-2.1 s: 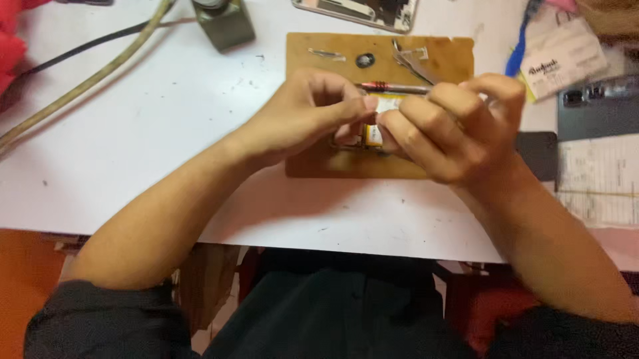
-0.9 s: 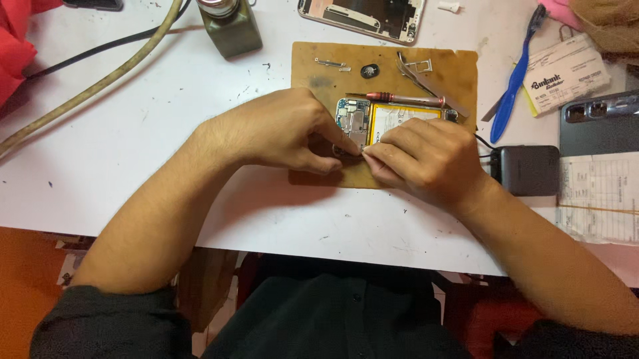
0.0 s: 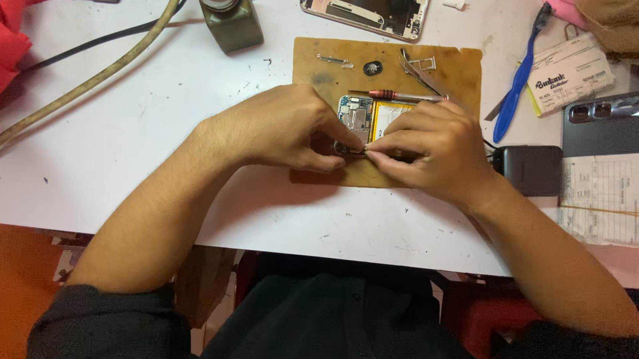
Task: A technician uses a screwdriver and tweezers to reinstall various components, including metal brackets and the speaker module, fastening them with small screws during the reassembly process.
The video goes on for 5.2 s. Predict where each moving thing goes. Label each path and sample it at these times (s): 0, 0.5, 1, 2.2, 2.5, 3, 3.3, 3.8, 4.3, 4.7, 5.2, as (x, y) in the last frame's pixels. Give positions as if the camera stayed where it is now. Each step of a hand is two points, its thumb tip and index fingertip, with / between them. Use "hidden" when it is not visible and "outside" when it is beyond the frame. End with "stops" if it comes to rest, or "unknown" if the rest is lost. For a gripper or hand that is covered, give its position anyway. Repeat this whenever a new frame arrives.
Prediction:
red and silver precision screwdriver: (398, 96) (398, 96) (398, 96) (400, 97) (409, 81) (419, 77) (453, 84) (448, 134) (449, 133) (460, 115) (461, 116)
left hand: (334, 163)/(361, 156) (342, 158)/(341, 156) (350, 162)/(358, 150) (333, 84)/(342, 81) (335, 72)/(348, 61) (358, 77)/(351, 75) (355, 80)/(357, 71) (340, 107)/(347, 95) (348, 113)/(355, 98) (370, 123)/(375, 95) (343, 118)/(365, 124)
right hand: (369, 145)/(372, 149) (369, 156)/(376, 151) (379, 157)/(373, 155) (435, 104)/(436, 95) (450, 88)/(454, 82) (459, 80)/(464, 78) (530, 95)/(488, 87) (534, 175)/(510, 152) (530, 168)/(507, 149) (558, 135)/(520, 117) (529, 102)/(498, 97)

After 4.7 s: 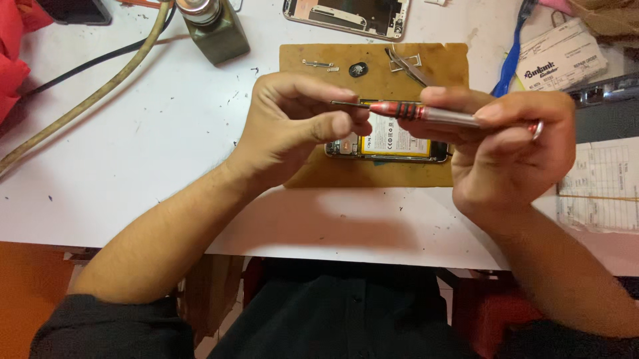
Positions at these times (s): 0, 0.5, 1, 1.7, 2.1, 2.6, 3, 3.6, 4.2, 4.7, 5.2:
red and silver precision screwdriver: (427, 114) (431, 114) (393, 131) (390, 133) (388, 134) (387, 136) (383, 149) (365, 155) hidden hidden hidden
left hand: (345, 126)/(349, 98) (326, 122)/(349, 127) (325, 150)/(348, 151) (327, 152)/(349, 153) (326, 152)/(350, 153) (319, 147)/(347, 149) (323, 148)/(348, 151) (335, 131)/(338, 115) (332, 134)/(341, 111) (355, 146)/(344, 113) (345, 138)/(343, 113)
right hand: (522, 128)/(492, 111) (494, 97)/(470, 93) (419, 112)/(412, 114) (412, 116)/(408, 118) (410, 119)/(405, 120) (407, 126)/(405, 123) (399, 150)/(395, 138) (348, 151)/(363, 151) (351, 150)/(374, 146) (375, 164)/(381, 155) (344, 150)/(366, 139)

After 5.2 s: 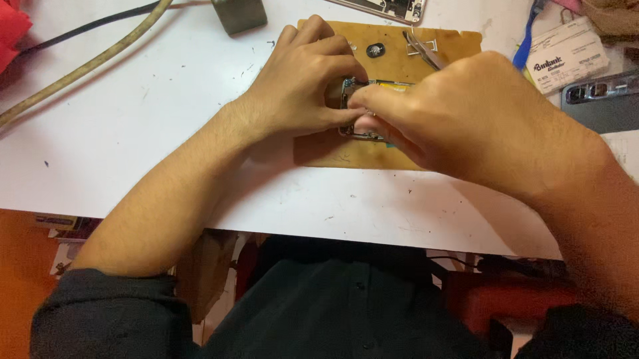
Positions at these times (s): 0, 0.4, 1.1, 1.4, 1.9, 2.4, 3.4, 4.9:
red and silver precision screwdriver: hidden hidden hidden hidden hidden (387, 127) hidden (425, 131)
left hand: (364, 113)/(363, 88) (365, 111)/(362, 86) (379, 135)/(357, 118) (374, 124)/(375, 136) (378, 120)/(372, 105) (303, 7)/outside (345, 144)/(360, 79) (360, 132)/(331, 93)
right hand: (367, 122)/(389, 112) (369, 134)/(369, 118) (385, 133)/(390, 127) (378, 120)/(379, 110) (395, 116)/(386, 106) (404, 114)/(384, 118) (392, 139)/(396, 100) (392, 145)/(400, 111)

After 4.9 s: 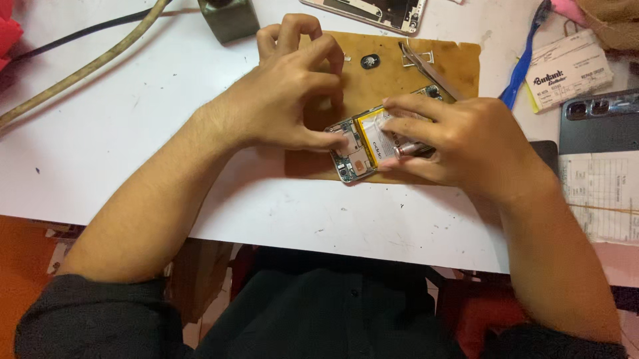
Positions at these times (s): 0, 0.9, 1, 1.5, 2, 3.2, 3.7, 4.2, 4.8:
red and silver precision screwdriver: (416, 149) (407, 150) (406, 152) (415, 144) (440, 120) (449, 122) (436, 135) (424, 128) (404, 117)
thin metal bracket strip: (331, 55) (331, 55) (331, 55) (332, 54) (331, 59) (393, 103) (382, 111) (373, 113) (368, 122)
left hand: (349, 149)/(321, 109) (322, 65)/(325, 62) (320, 64)/(327, 58) (326, 57)/(320, 49) (322, 52)/(323, 52) (380, 131)/(377, 127) (380, 130)/(370, 78) (376, 119)/(363, 81) (323, 56)/(337, 57)
right hand: (382, 162)/(391, 127) (378, 157)/(376, 129) (379, 157)/(373, 131) (408, 133)/(389, 108) (408, 98)/(404, 89) (409, 93)/(412, 92) (383, 125)/(386, 94) (378, 130)/(377, 94) (367, 145)/(364, 103)

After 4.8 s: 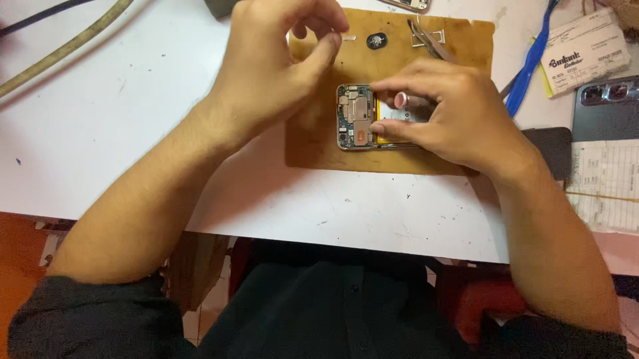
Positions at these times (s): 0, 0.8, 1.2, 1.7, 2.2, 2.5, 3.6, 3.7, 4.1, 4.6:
red and silver precision screwdriver: (415, 102) (412, 89) (412, 96) (406, 102) (407, 101) (410, 96) (414, 93) stops
left hand: (329, 33)/(344, 33) (347, 110)/(363, 117) (345, 109)/(362, 117) (332, 100)/(359, 107) (343, 102)/(357, 106) (343, 104)/(354, 106) (340, 101)/(370, 96) (344, 98)/(358, 85) (352, 97)/(363, 85) (340, 113)/(366, 111)
right hand: (374, 132)/(371, 86) (369, 129)/(369, 86) (369, 128)/(368, 83) (375, 122)/(370, 87) (374, 123)/(374, 91) (375, 121)/(372, 89) (370, 129)/(374, 90) (372, 127)/(373, 92) (374, 122)/(372, 87) (378, 118)/(372, 93)

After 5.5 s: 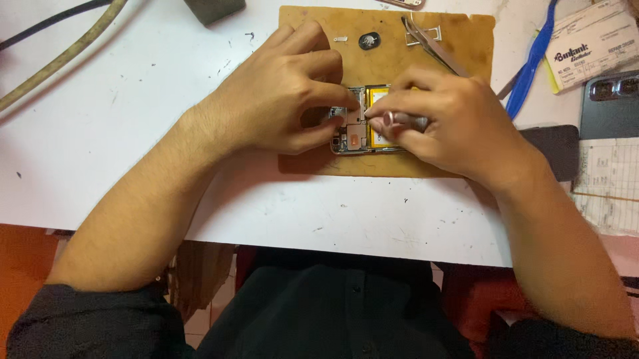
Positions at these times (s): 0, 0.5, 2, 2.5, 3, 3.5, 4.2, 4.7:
red and silver precision screwdriver: (407, 120) (395, 137) (414, 111) (399, 131) (387, 135) (406, 120) (396, 119) (443, 89)
left hand: (356, 118)/(355, 111) (355, 129)/(363, 113) (338, 130)/(347, 115) (340, 135)/(354, 109) (345, 135)/(359, 112) (338, 139)/(355, 111) (339, 132)/(351, 111) (338, 131)/(363, 102)
right hand: (378, 122)/(372, 114) (401, 120)/(375, 113) (404, 109)/(379, 106) (405, 127)/(379, 111) (385, 108)/(373, 106) (397, 112)/(381, 104) (395, 115)/(373, 107) (424, 71)/(409, 63)

